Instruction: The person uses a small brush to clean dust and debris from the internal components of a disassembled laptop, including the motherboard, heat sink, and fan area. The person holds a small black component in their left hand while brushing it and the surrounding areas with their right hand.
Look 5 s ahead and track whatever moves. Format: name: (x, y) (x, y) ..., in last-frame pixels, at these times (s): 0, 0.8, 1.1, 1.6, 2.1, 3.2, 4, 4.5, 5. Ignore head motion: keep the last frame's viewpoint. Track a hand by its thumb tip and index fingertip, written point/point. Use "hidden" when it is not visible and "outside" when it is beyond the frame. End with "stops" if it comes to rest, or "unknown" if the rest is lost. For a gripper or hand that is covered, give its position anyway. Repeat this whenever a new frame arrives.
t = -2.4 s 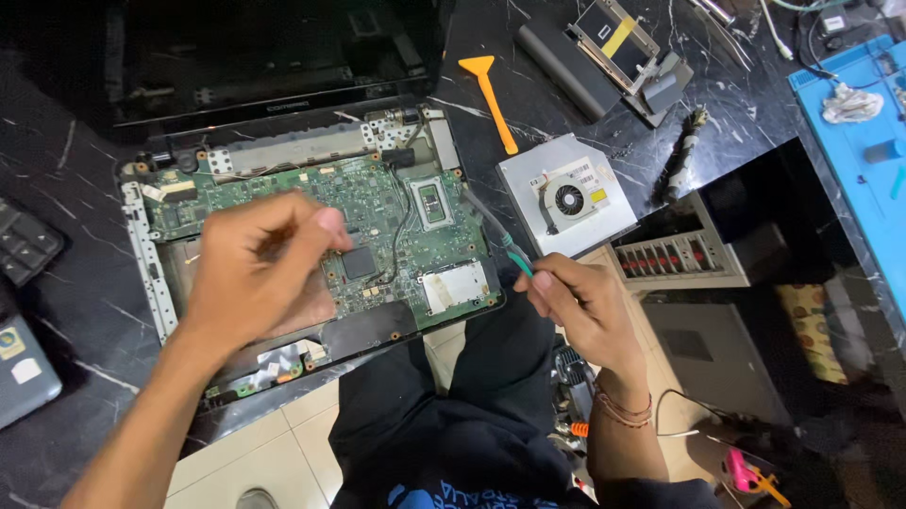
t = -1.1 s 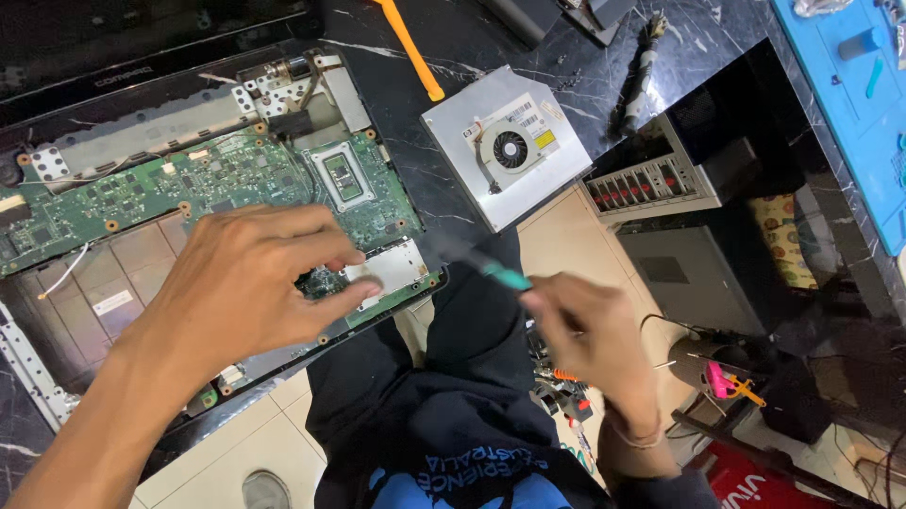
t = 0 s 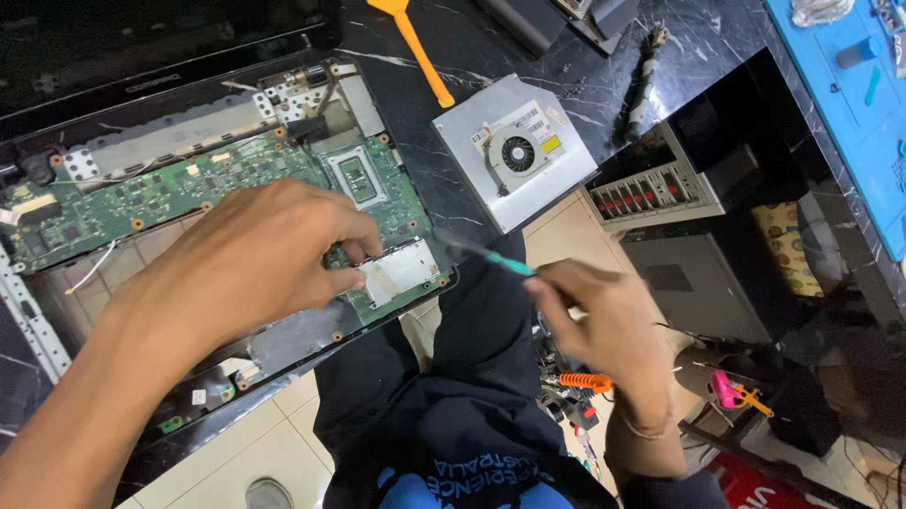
teal and black toothbrush: (510, 264) (468, 258) (472, 255) (475, 258) (457, 268) (251, 310) (239, 291) (221, 329) (225, 313)
left hand: (360, 285)/(363, 268) (345, 274)/(342, 256) (344, 277)/(325, 256) (338, 268)/(331, 261) (172, 243)/(189, 259) outside/(43, 234) outside/(31, 228) outside/(27, 227) outside/(33, 228)
right hand: (533, 286)/(535, 288) (494, 268)/(502, 274) (491, 265)/(494, 269) (495, 271)/(501, 277) (478, 277)/(485, 283) (293, 310)/(278, 290) (308, 279)/(266, 276) (293, 303)/(246, 308) (278, 295)/(249, 296)

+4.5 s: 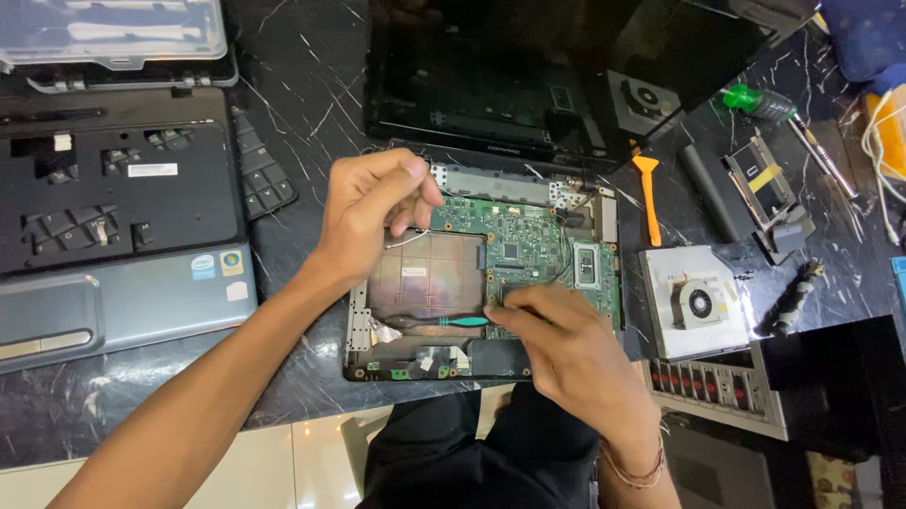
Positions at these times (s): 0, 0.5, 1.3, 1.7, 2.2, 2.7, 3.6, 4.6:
teal and black toothbrush: (462, 321) (470, 311) (491, 297) (483, 300) (490, 283) (498, 290) (491, 302) (480, 298)
left hand: (419, 167)/(440, 203) (419, 168)/(437, 204) (421, 182)/(437, 205) (421, 182)/(439, 205) (457, 228)/(461, 258) (457, 224)/(461, 260) (432, 181)/(456, 233) (429, 174)/(453, 229)
right hand: (522, 329)/(491, 316) (514, 317)/(493, 308) (538, 309)/(514, 291) (530, 311)/(509, 293) (539, 294)/(517, 276) (546, 300)/(522, 283) (543, 312)/(519, 317) (529, 303)/(505, 295)

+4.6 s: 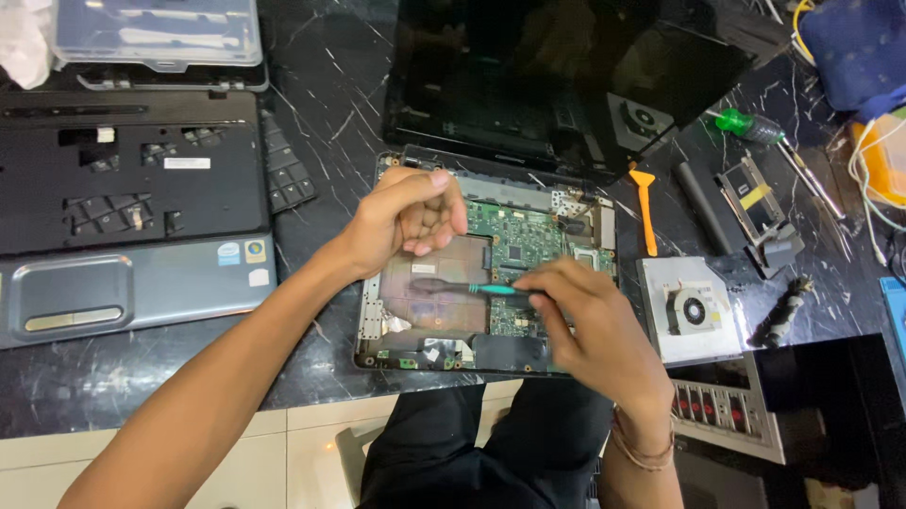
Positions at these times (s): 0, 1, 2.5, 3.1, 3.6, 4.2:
teal and black toothbrush: (488, 288) (464, 306) (491, 265) (492, 281) (497, 311) (497, 311)
left hand: (444, 174)/(464, 227) (449, 182)/(462, 231) (444, 173)/(467, 223) (436, 164)/(466, 221) (371, 138)/(503, 226) (448, 219)/(453, 249)
right hand: (532, 299)/(510, 291) (508, 312)/(490, 303) (535, 275)/(519, 277) (532, 290)/(514, 283) (744, 358)/(617, 238) (586, 309)/(587, 299)

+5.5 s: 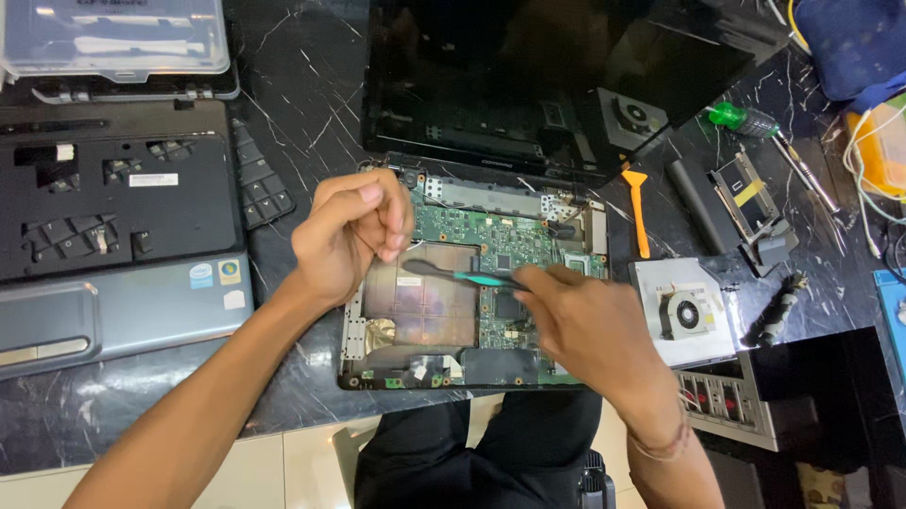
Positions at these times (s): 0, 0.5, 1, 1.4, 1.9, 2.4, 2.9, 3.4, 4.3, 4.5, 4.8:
teal and black toothbrush: (478, 279) (474, 272) (476, 265) (502, 268) (533, 278) (501, 293) (451, 319) (461, 329) (478, 337) (461, 328) (459, 326)
right hand: (524, 290)/(524, 292) (516, 285)/(510, 297) (517, 280)/(513, 284) (549, 285)/(540, 284) (579, 302)/(573, 301) (540, 314)/(534, 324) (491, 343)/(475, 345) (506, 333)/(501, 347) (527, 340)/(522, 353) (507, 324)/(495, 336) (505, 324)/(489, 329)

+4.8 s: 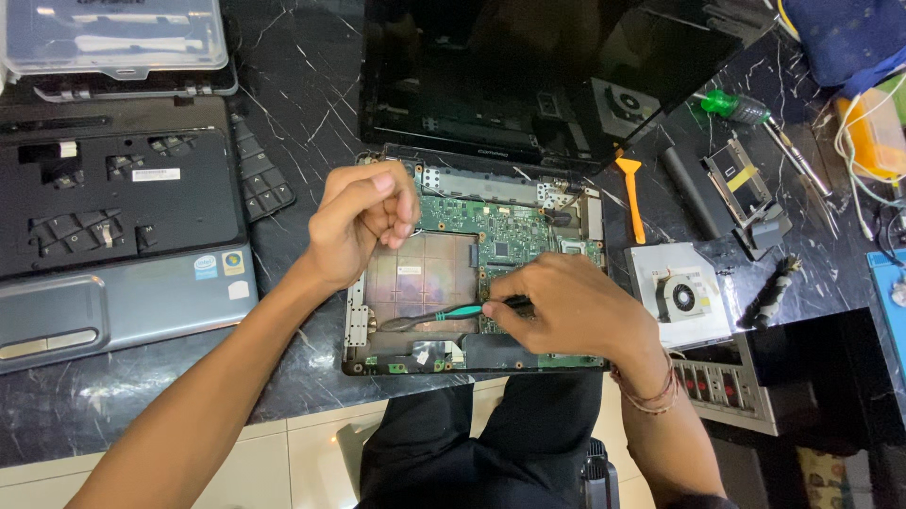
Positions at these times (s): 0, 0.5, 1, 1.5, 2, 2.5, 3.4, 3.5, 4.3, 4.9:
teal and black toothbrush: (459, 311) (479, 311) (441, 288) (444, 288) (452, 299) (456, 291) (472, 252) (473, 253) (450, 273) (438, 265)
left hand: (391, 177)/(410, 216) (389, 179)/(409, 217) (388, 178)/(410, 217) (389, 180)/(411, 219) (395, 189)/(414, 226) (406, 202)/(423, 234) (437, 259)/(451, 249) (437, 259)/(452, 247) (416, 282)/(438, 261) (403, 289)/(424, 263)
right hand: (504, 308)/(488, 314) (513, 307)/(523, 319) (484, 289)/(458, 285) (477, 275)/(471, 297) (488, 281)/(497, 313) (502, 287)/(510, 314) (383, 340)/(382, 321) (376, 339)/(376, 320) (375, 334)/(381, 336) (382, 328)/(390, 324)

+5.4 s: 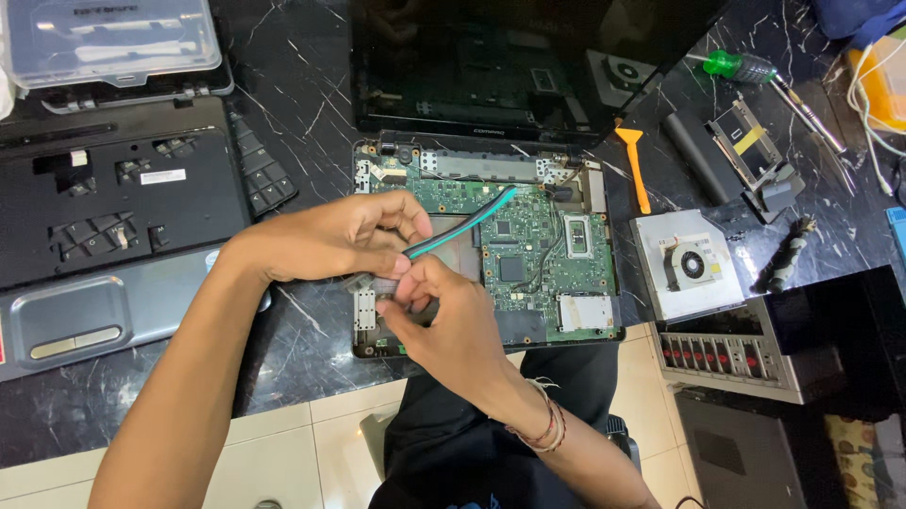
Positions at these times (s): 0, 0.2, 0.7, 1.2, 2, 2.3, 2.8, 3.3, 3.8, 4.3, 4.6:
teal and black toothbrush: (439, 240) (441, 239) (443, 238) (446, 242) (487, 272) (454, 296) (475, 282) (437, 286) (454, 286) (488, 281) (503, 292)
left hand: (407, 264)/(426, 240) (408, 264)/(423, 242) (408, 266)/(424, 242) (409, 268)/(424, 244) (386, 306)/(404, 284) (375, 306)/(397, 294) (356, 300)/(387, 299) (362, 299)/(388, 300) (372, 300)/(400, 297) (387, 303)/(408, 294) (386, 303)/(412, 292)
right hand: (384, 307)/(401, 300) (395, 308)/(411, 299) (403, 304)/(417, 298) (409, 307)/(426, 292) (532, 275)/(501, 264) (501, 297)/(471, 298) (526, 271)/(494, 279) (483, 275)/(453, 282) (492, 272)/(468, 279) (531, 274)/(508, 279) (543, 288)/(521, 294)

